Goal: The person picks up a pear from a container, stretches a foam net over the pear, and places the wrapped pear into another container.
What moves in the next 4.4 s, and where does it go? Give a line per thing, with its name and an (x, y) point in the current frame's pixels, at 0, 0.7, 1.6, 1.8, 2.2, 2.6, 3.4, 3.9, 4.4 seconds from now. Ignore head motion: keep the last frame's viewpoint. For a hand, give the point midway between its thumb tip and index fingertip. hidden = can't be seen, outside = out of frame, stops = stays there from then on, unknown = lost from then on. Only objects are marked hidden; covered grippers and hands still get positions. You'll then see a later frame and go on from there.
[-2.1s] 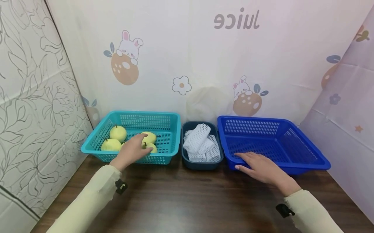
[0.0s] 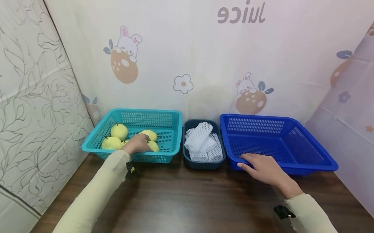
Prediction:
yellow-green pear: (152, 147) (153, 140) (154, 134) (160, 136) (177, 149) (193, 172) (200, 187) stops
left hand: (157, 146) (160, 139) (162, 133) (169, 135) (187, 148) (203, 172) (209, 189) stops

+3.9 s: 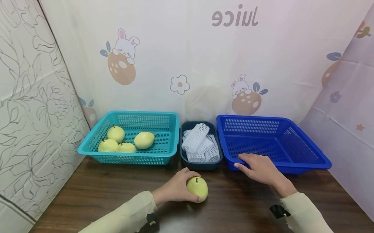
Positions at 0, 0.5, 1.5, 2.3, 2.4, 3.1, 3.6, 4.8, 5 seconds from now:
white foam net sleeve: (196, 137) (196, 137) (196, 137) (196, 137) (196, 137) (194, 139) (197, 132) (210, 153) (211, 152)
left hand: (207, 191) (207, 192) (207, 193) (207, 194) (207, 194) (208, 193) (208, 192) (209, 191) (208, 183)
right hand: (243, 162) (242, 162) (228, 123) (213, 120) (210, 124) (204, 128) (208, 121) (223, 150) (222, 151)

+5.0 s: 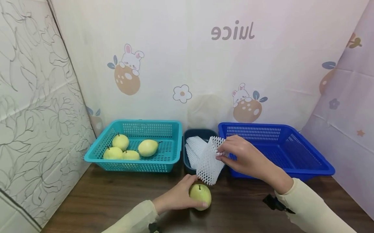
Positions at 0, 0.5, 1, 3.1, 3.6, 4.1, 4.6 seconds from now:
white foam net sleeve: (211, 160) (209, 160) (201, 163) (194, 171) (197, 180) (199, 187) (200, 192)
left hand: (209, 190) (196, 169) (198, 162) unknown
right hand: (222, 158) (223, 161) (216, 168) (209, 162) (207, 173) (211, 178) (212, 184)

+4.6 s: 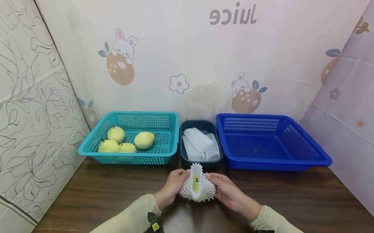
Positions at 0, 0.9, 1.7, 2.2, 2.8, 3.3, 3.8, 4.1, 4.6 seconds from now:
yellow-green pear: (198, 189) (198, 188) (200, 185) (200, 179) (199, 175) (198, 173) (197, 174) (197, 176) (200, 172)
white foam net sleeve: (198, 185) (198, 187) (200, 182) (200, 176) (199, 172) (198, 171) (197, 172) (196, 173) (200, 169)
left hand: (196, 174) (194, 178) (196, 173) (195, 168) (198, 169) (199, 164) (198, 166) (197, 167) (202, 167)
right hand: (210, 177) (212, 181) (212, 179) (213, 173) (209, 169) (217, 157) (204, 169) (202, 174) (206, 171)

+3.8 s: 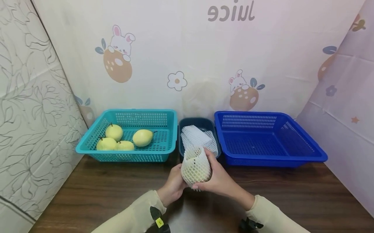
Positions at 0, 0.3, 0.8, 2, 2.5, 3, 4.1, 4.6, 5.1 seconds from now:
yellow-green pear: (196, 172) (195, 173) (199, 169) (241, 116) (236, 122) (236, 128) (245, 140) stops
white foam net sleeve: (196, 169) (195, 170) (198, 166) (238, 114) (233, 121) (233, 127) (242, 138) stops
left hand: (196, 163) (196, 164) (201, 164) (175, 153) stops
right hand: (202, 166) (200, 171) (204, 168) (245, 117) (245, 124) (243, 128) (242, 130) (242, 138) (234, 155)

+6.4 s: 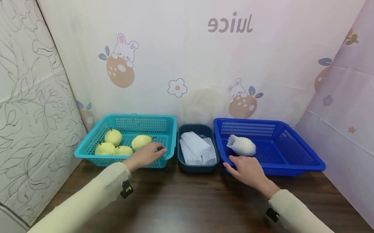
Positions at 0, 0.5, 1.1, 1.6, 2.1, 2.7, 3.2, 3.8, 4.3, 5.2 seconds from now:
yellow-green pear: (141, 142) (141, 142) (141, 142) (144, 144) (144, 145) (147, 134) (159, 132) (181, 151) (188, 169) (194, 187)
left hand: (171, 151) (155, 129) (155, 135) (153, 142) (153, 145) (158, 134) (173, 131) (193, 146) (201, 166) (205, 188)

